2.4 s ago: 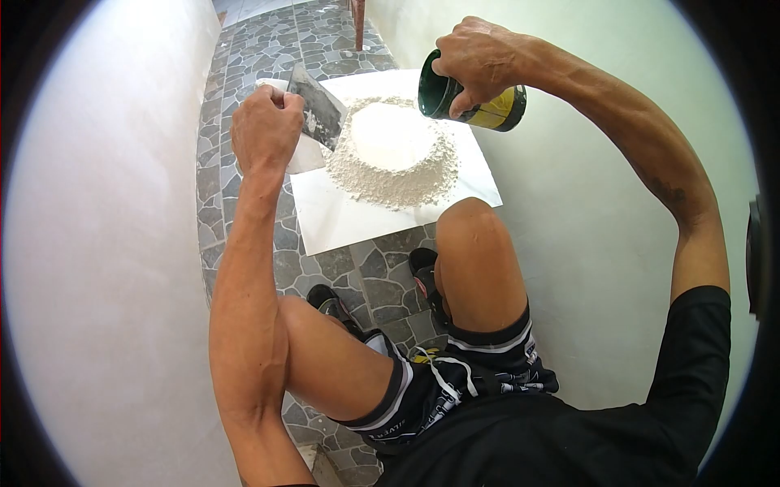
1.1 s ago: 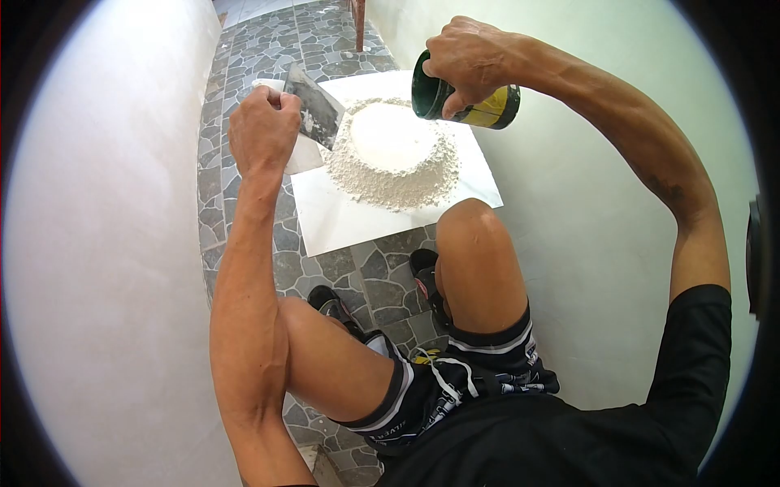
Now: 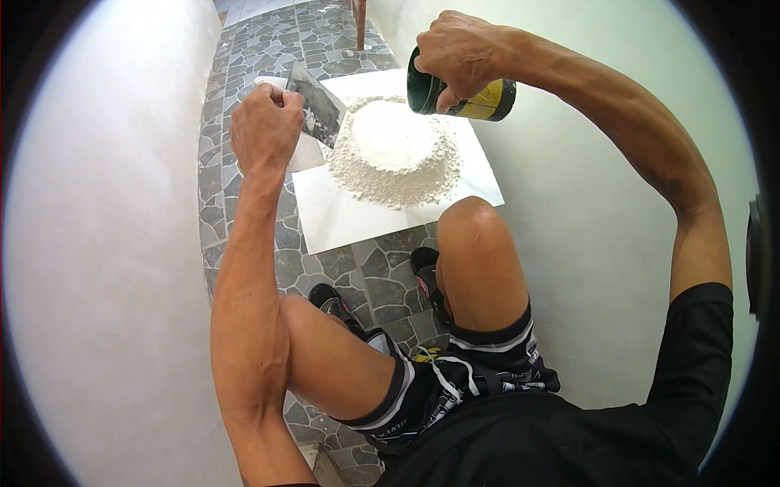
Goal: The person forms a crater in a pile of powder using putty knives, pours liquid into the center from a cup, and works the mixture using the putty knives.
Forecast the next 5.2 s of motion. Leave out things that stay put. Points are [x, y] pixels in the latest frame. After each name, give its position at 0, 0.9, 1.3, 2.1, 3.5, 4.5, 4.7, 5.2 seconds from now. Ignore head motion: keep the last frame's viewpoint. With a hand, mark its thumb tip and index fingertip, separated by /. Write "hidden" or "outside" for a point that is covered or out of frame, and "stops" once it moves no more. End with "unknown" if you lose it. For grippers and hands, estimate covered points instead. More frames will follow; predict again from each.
dark green cup with yellow label: [463, 91] [463, 87] [451, 87] [521, 233] [483, 240] stops
dark steel putty knife: [316, 106] [319, 105] [319, 105] [293, 114] [300, 109] [325, 78] [326, 68] [337, 88]
white plaster-coated putty knife: [296, 130] [298, 129] [298, 128] [273, 146] [276, 151] [338, 124] [333, 120] [329, 138]
left hand: [288, 96]/[284, 103] [291, 96]/[285, 102] [290, 95]/[285, 103] [258, 107]/[252, 119] [257, 104]/[256, 115] [294, 110]/[300, 111] [287, 100]/[291, 105] [295, 102]/[301, 109]
right hand: [441, 106]/[447, 76] [444, 101]/[447, 75] [435, 101]/[443, 66] [526, 233]/[545, 236] [536, 206]/[539, 216] [358, 148]/[320, 183] [378, 152]/[322, 185] [401, 118]/[391, 94]

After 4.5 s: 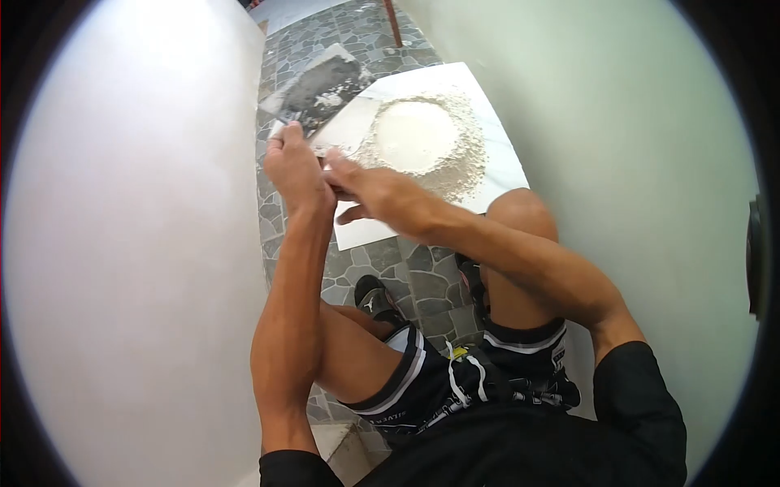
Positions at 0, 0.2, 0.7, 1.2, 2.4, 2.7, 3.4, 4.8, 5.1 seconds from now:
dark steel putty knife: [317, 93] [317, 83] [329, 99] [341, 108] [468, 67] [469, 69] [469, 72] [477, 84] [478, 85]
white plaster-coated putty knife: [336, 131] [332, 128] [329, 145] [323, 134] [314, 142] [311, 145] [310, 149] [312, 165] [315, 164]
left hand: [293, 126]/[301, 124] [284, 119]/[294, 120] [291, 119]/[301, 123] [305, 109]/[317, 117] [300, 131]/[278, 119] [299, 132]/[264, 125] [300, 137]/[277, 137] [303, 150]/[281, 145] [306, 150]/[284, 144]
right hand: [333, 157]/[324, 186] [335, 161]/[316, 190] [373, 121]/[363, 101] [357, 137]/[364, 105] [482, 61]/[481, 60] [482, 65]/[482, 65] [482, 68]/[481, 68] [496, 76]/[493, 74] [497, 76]/[493, 74]

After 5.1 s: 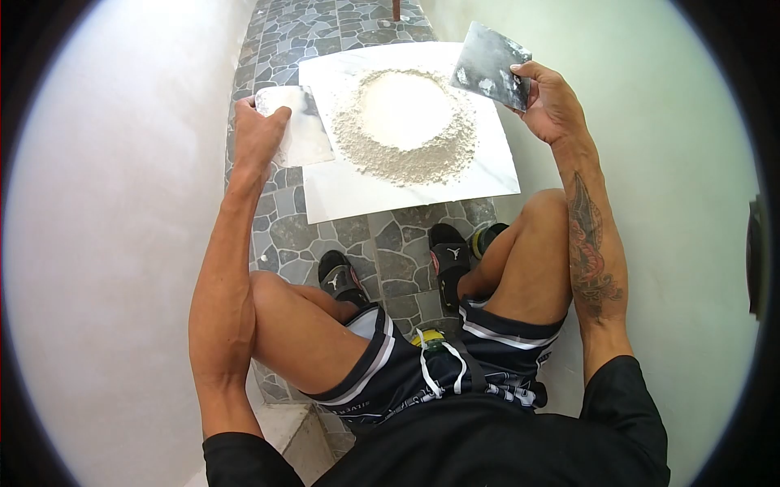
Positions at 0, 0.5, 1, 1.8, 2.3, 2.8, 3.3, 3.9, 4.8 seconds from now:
right hand: [516, 62]/[508, 60] [513, 65]/[510, 62] [515, 66]/[512, 62] [522, 64]/[511, 58] [522, 66]/[511, 60] [522, 66]/[512, 61] [525, 67]/[518, 61] [524, 67]/[516, 61] [529, 71]/[522, 70]

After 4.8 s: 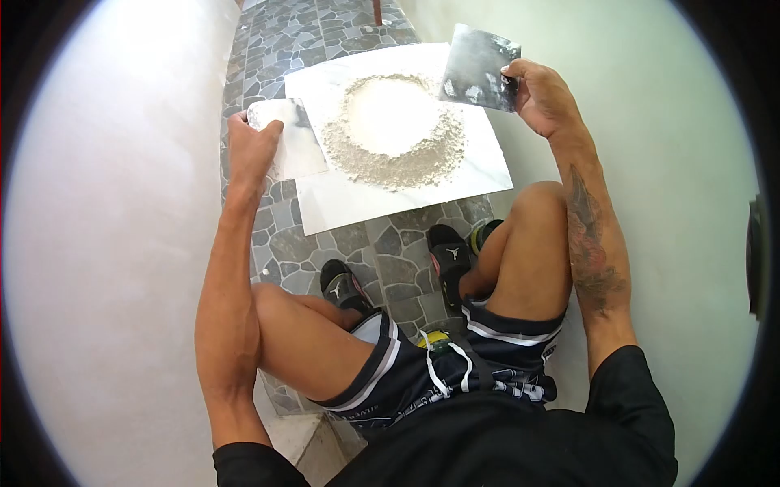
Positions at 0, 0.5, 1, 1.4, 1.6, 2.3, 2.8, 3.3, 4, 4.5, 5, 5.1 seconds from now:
dark steel putty knife: [480, 68] [487, 184] [455, 185] [423, 184] [412, 177] [398, 159] [424, 182] [399, 181] [409, 151] [477, 175] [455, 151] [452, 145]
white plaster-coated putty knife: [288, 139] [304, 128] [283, 147] [281, 147] [281, 145] [287, 136] [288, 137] [281, 142] [282, 139] [302, 147] [309, 147] [310, 146]
left hand: [280, 122]/[255, 114] [298, 112]/[272, 102] [273, 129]/[247, 122] [273, 130]/[246, 122] [269, 129]/[243, 121] [276, 120]/[250, 112] [277, 120]/[251, 110] [271, 126]/[244, 120] [273, 123]/[247, 115] [295, 131]/[267, 117] [304, 129]/[277, 115] [303, 130]/[276, 115]
right hand: [507, 64]/[500, 64] [501, 182]/[497, 175] [467, 184]/[465, 178] [438, 185]/[433, 184] [423, 178]/[417, 181] [405, 150]/[398, 154] [436, 188]/[427, 188] [403, 187]/[399, 188] [421, 152]/[413, 151] [491, 175]/[485, 178] [467, 150]/[463, 156] [464, 142]/[460, 148]

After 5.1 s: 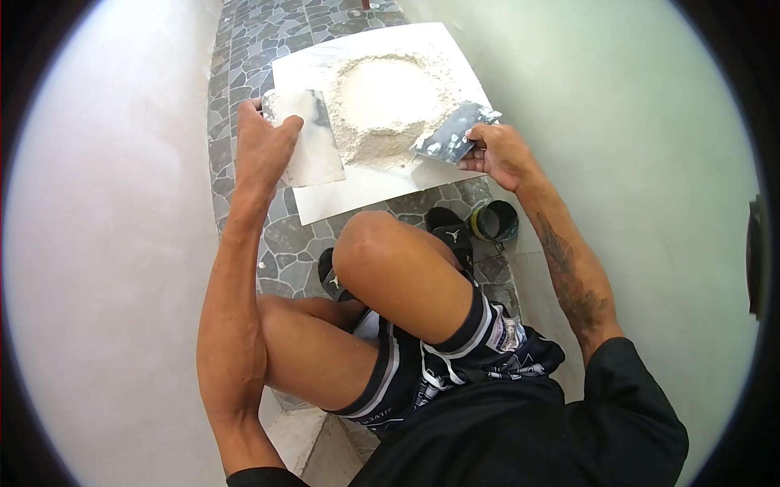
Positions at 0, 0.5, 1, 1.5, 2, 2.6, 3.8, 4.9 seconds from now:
dark steel putty knife: [455, 131] [462, 129] [449, 151] [434, 118] [491, 136] [470, 113] [432, 137] [399, 157]
white plaster-coated putty knife: [305, 136] [306, 134] [303, 137] [303, 136] [305, 133] [311, 134] [308, 130] [307, 82]
left hand: [297, 120]/[267, 105] [297, 116]/[267, 102] [294, 119]/[265, 105] [295, 119]/[263, 104] [298, 117]/[268, 99] [304, 116]/[276, 100] [300, 110]/[274, 90] [304, 59]/[288, 44]
right hand: [468, 128]/[463, 135] [477, 128]/[472, 133] [463, 149]/[457, 152] [445, 109]/[442, 116] [506, 129]/[501, 129] [481, 103]/[478, 105] [444, 133]/[438, 137] [420, 179]/[424, 171]

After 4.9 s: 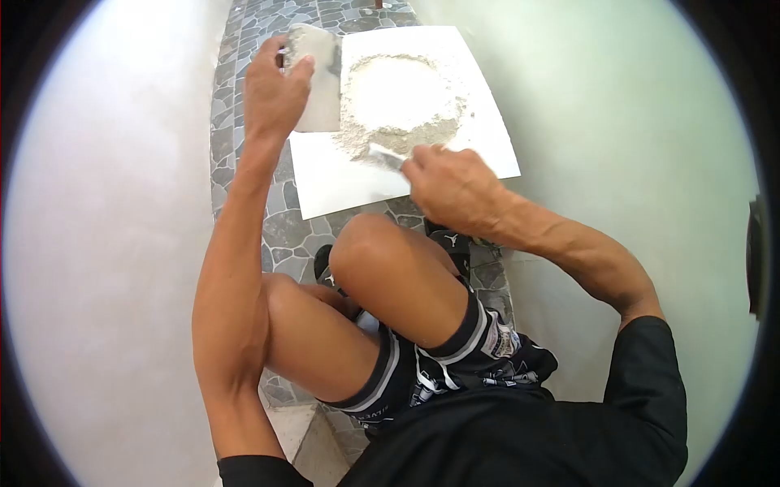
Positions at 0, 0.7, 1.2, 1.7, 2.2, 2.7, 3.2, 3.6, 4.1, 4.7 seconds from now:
dark steel putty knife: [400, 161] [350, 152] [378, 93] [338, 152] [372, 132] [414, 111] [446, 172] [431, 143] [415, 121] [372, 148]
white plaster-coated putty knife: [312, 80] [288, 87] [295, 75] [278, 86] [278, 84] [285, 89] [289, 87] [295, 82] [296, 77] [297, 76]
left hand: [311, 57]/[296, 41] [280, 66]/[265, 54] [289, 53]/[275, 42] [269, 62]/[252, 53] [267, 60]/[253, 50] [276, 66]/[258, 54] [281, 66]/[263, 53] [285, 60]/[269, 47] [286, 56]/[271, 44] [289, 54]/[274, 41]
right hand: [420, 183]/[424, 176] [357, 180]/[358, 175] [392, 112]/[398, 108] [345, 189]/[346, 186] [357, 137]/[361, 136] [448, 120]/[447, 118] [477, 183]/[461, 166] [465, 147]/[454, 141] [444, 133]/[438, 128] [385, 176]/[386, 161]

